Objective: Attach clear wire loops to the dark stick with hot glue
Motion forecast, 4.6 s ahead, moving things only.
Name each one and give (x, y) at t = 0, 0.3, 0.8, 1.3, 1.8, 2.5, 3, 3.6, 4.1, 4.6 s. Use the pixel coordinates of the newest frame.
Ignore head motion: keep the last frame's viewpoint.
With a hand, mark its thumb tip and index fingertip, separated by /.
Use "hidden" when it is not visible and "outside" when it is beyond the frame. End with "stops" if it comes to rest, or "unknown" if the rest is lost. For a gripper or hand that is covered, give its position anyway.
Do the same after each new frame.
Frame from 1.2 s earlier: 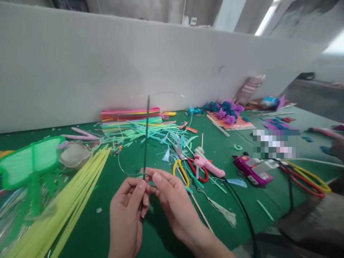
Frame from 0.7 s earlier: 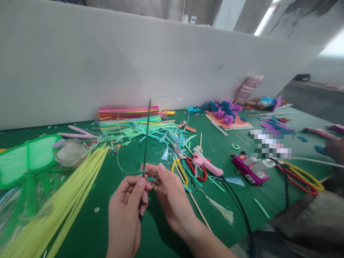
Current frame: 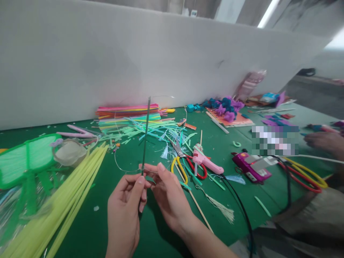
dark stick with clear wire loops: (145, 142) (152, 141) (153, 141) (156, 143) (153, 143) (154, 144) (155, 145) (151, 146) (156, 150) (155, 152)
left hand: (146, 176)/(143, 180) (147, 181)/(145, 183) (148, 181)/(147, 182) (153, 181)/(150, 185) (150, 181)/(147, 183) (153, 180)/(152, 185) (152, 179)/(151, 181) (155, 181)/(154, 187) (158, 182)/(158, 187) (160, 182)/(159, 186)
right hand: (159, 162)/(143, 167) (151, 170)/(140, 171) (151, 170)/(145, 169) (150, 170)/(149, 171) (144, 174)/(146, 169) (150, 168)/(148, 172) (149, 169)/(148, 172) (147, 171)/(144, 165) (158, 161)/(152, 168) (156, 162)/(151, 170)

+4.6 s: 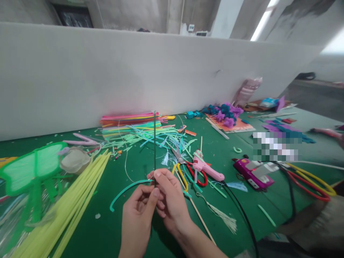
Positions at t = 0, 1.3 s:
dark stick with clear wire loops: (155, 159) (144, 161)
left hand: (159, 189)/(158, 193) (144, 186)/(138, 178)
right hand: (155, 170)/(151, 177) (146, 183)/(146, 186)

